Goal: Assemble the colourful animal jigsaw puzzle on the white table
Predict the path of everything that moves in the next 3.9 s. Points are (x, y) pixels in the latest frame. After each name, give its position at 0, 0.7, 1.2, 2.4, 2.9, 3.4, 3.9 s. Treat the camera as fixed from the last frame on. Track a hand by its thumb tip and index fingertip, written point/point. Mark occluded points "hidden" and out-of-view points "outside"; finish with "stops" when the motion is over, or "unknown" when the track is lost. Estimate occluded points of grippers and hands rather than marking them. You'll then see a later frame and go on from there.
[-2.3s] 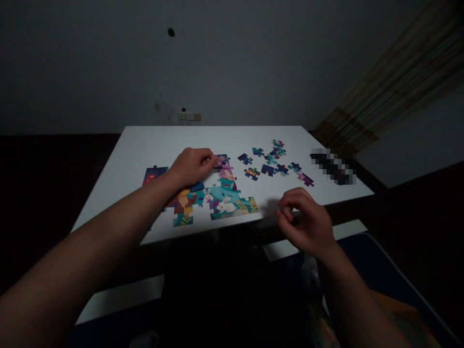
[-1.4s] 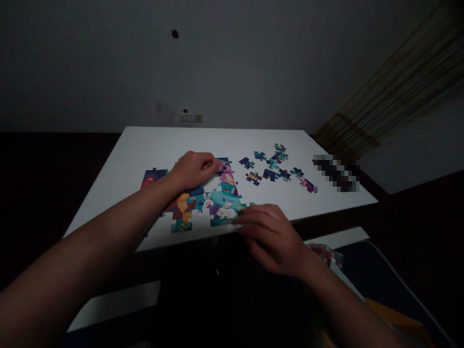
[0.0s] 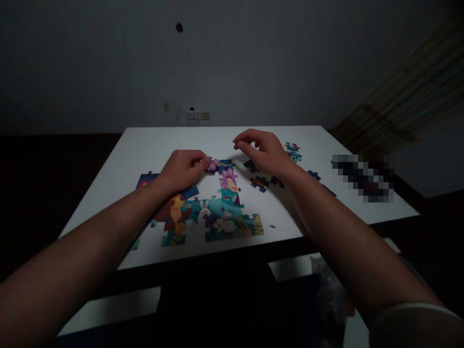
left hand: (210, 160)/(206, 169) (210, 163)/(207, 172) (211, 165)/(207, 172) (212, 164)/(211, 172) (210, 161)/(209, 171) (210, 164)/(209, 176) (209, 170)/(204, 180)
right hand: (237, 145)/(231, 145) (274, 236)/(269, 199) (361, 213)/(330, 184) (355, 217)/(339, 199) (246, 158)/(256, 166) (219, 166)/(214, 164) (225, 160)/(217, 163)

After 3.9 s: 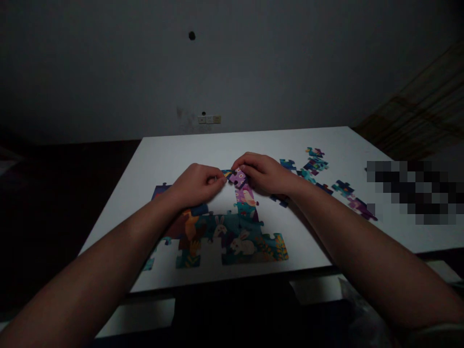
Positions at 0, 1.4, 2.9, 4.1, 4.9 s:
pink and purple peacock puzzle piece: (237, 178) (250, 188) hidden hidden hidden
left hand: (224, 182)/(219, 191) (232, 195)/(220, 205) (226, 168)/(221, 162) (223, 173)/(228, 173) (219, 182)/(224, 166)
right hand: (241, 170)/(232, 173) (261, 193)/(254, 185) (234, 174)/(232, 170) (245, 163)/(239, 167) (240, 170)/(235, 171)

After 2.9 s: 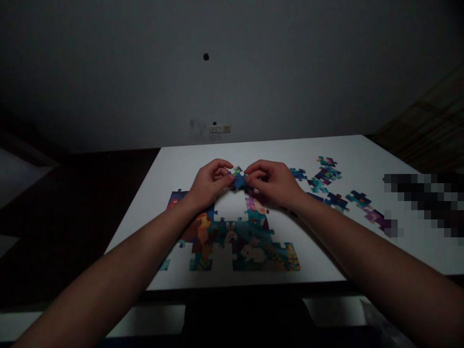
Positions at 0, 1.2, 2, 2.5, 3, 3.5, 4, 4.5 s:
left hand: (237, 176)/(232, 170) (234, 180)/(239, 180) (230, 189)/(235, 174) (231, 191)/(235, 173) (228, 190)/(239, 178) (237, 189)/(239, 177) (240, 184)/(239, 174) (233, 177)/(237, 169)
right hand: (245, 182)/(243, 178) (255, 171)/(249, 175) (250, 178)/(245, 179) (248, 180)/(244, 180) (247, 182)/(243, 182) (249, 180)/(242, 175) (249, 183)/(242, 179) (246, 187)/(234, 175)

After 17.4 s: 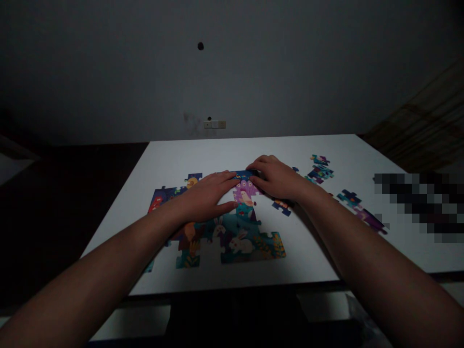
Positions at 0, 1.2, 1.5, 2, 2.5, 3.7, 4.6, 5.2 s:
yellow and dark purple puzzle piece: (283, 206) (283, 206) (283, 206) (281, 201) (256, 188) (225, 198) (224, 182) (223, 183)
left hand: (236, 206)/(241, 185) (236, 206)/(241, 183) (235, 202)/(239, 181) (234, 199)/(237, 179) (208, 158)/(215, 163) (218, 165)/(222, 170) (219, 165)/(222, 168) (215, 172)/(222, 169)
right hand: (249, 177)/(244, 173) (274, 164)/(274, 167) (282, 183)/(285, 185) (287, 214)/(284, 202) (256, 194)/(244, 187) (228, 198)/(226, 197) (227, 185)/(230, 184) (227, 191)/(220, 186)

